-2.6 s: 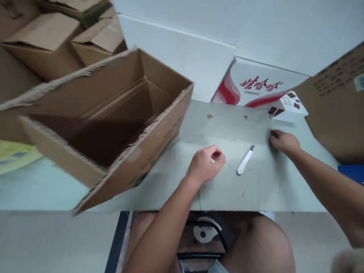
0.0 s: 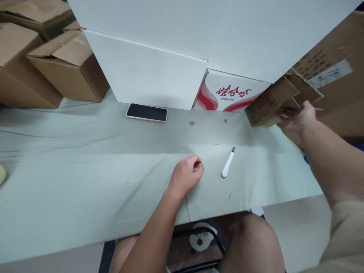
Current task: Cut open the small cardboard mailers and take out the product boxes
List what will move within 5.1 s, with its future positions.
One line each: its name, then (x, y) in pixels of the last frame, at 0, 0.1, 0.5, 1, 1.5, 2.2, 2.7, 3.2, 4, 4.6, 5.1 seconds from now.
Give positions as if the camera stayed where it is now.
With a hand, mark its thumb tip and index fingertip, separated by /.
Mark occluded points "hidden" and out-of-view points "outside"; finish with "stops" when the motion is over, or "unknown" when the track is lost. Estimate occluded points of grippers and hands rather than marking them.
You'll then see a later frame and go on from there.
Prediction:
narrow brown cardboard mailer: (71, 67) (71, 67) (71, 67) (71, 67) (62, 94) (185, 161) (203, 167) (209, 173) (212, 176) (218, 176) (235, 192)
white utility knife: (228, 163) (228, 163) (228, 163) (228, 163) (228, 163) (232, 161) (234, 159) (308, 195) (281, 210) (240, 169) (228, 156)
left hand: (199, 165)/(202, 168) (199, 165)/(201, 168) (189, 162)/(192, 163) (136, 164)/(135, 166) (97, 171)/(94, 173) (144, 161)/(140, 138) (173, 165)/(162, 149) (175, 175)/(175, 152) (182, 176)/(179, 151) (184, 164)/(169, 147) (190, 174)/(188, 174)
right hand: (305, 102)/(276, 106) (293, 100)/(266, 110) (218, 121)/(213, 125) (69, 95)/(63, 75) (75, 114)/(66, 90) (222, 164)/(221, 153) (236, 165)/(234, 154) (308, 188)/(295, 178) (254, 197)/(250, 195) (236, 170)/(232, 160) (300, 241)/(245, 222)

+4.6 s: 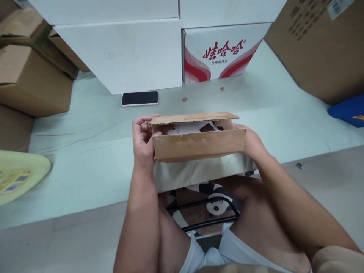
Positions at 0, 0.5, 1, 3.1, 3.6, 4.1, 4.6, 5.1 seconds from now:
narrow brown cardboard mailer: (197, 138) (201, 144) (207, 141) (126, 115) stops
white utility knife: (232, 139) (226, 134) stops
white Super Meal box with chocolate pictures: (192, 128) (192, 128) (192, 128) (267, 199) hidden (271, 99) (268, 91) (252, 58)
left hand: (161, 131)/(149, 120) (165, 138)/(169, 141) (156, 151)/(154, 149) (227, 214)/(210, 161) unknown
right hand: (231, 136)/(227, 128) (263, 175)/(220, 171) (272, 155)/(265, 163) unknown

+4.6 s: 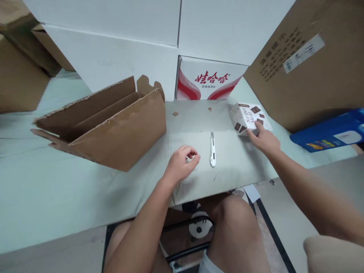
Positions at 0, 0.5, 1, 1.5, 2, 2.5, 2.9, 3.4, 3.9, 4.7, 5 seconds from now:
narrow brown cardboard mailer: (108, 125) (108, 125) (108, 125) (117, 128) (168, 116) (269, 110) (256, 99) (244, 90) stops
narrow brown cardboard mailer: (20, 77) (20, 77) (20, 77) (20, 77) (20, 77) (20, 77) (20, 77) (20, 77) (20, 77) (34, 79) (48, 89)
white Super Meal box with chocolate pictures: (249, 118) (237, 90) (237, 90) (237, 90) (237, 90) (237, 90) hidden hidden hidden hidden hidden
left hand: (198, 156)/(197, 159) (193, 156)/(192, 158) (195, 160)/(194, 160) (174, 155)/(177, 157) (169, 167)/(176, 167) (178, 165)/(181, 170) (179, 159)/(178, 163) (175, 162)/(173, 165) (116, 171)/(108, 181) (67, 182)/(58, 194) (57, 183)/(52, 194)
right hand: (247, 130)/(256, 124) (235, 108)/(240, 103) (233, 120)/(232, 122) (157, 77)/(159, 82) (209, 125)/(208, 127) (293, 125)/(300, 122) unknown

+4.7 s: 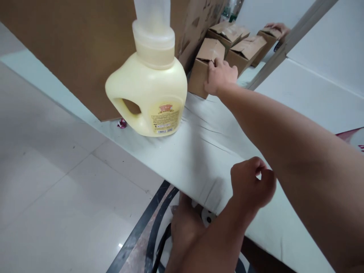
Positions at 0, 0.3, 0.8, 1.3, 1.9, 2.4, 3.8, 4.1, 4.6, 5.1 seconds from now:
narrow brown cardboard mailer: (205, 68) (211, 79) (298, 175) (281, 172) (310, 205) (295, 196) (296, 203) (297, 203) (294, 201) (297, 205)
white utility knife: (337, 228) (337, 228) (337, 228) (340, 218) outside outside hidden hidden outside hidden
left hand: (265, 174)/(261, 180) (262, 171)/(259, 177) (285, 171)/(280, 151) (318, 186)/(293, 154) (350, 215)/(324, 187) (355, 216)/(314, 181) (343, 217)/(331, 194) (344, 218)/(329, 193) (348, 220)/(330, 194) (361, 224)/(329, 192)
right hand: (203, 83)/(206, 69) (226, 101)/(227, 82) (323, 219)/(323, 207) (337, 231)/(327, 216) outside outside outside outside outside outside

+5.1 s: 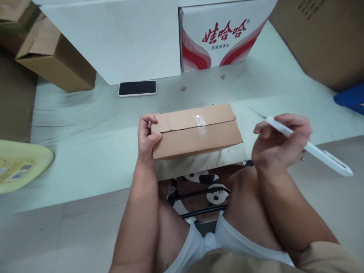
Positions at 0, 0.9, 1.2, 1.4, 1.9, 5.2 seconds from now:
narrow brown cardboard mailer: (196, 132) (192, 132) (194, 138) (196, 144) (203, 147) (253, 81)
white utility knife: (304, 144) (241, 122) (245, 120) stops
white and teal product box: hidden (191, 131) (191, 131) (191, 131) (191, 131) (170, 129)
left hand: (163, 135)/(153, 124) (143, 116)/(151, 120) unknown
right hand: (287, 128)/(262, 121) (236, 130)/(235, 115) (248, 118)/(237, 116) (266, 139)/(254, 162) (256, 144)/(239, 124) (246, 112)/(290, 93)

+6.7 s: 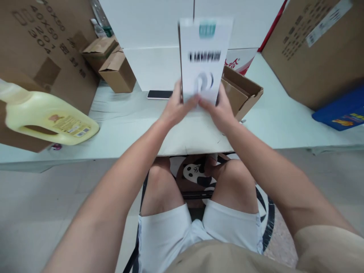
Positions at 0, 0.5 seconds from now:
white and teal product box: (204, 62) (307, 117)
left hand: (197, 95)/(191, 79) (183, 130)/(183, 123)
right hand: (200, 107)/(208, 84) (297, 135)/(311, 130)

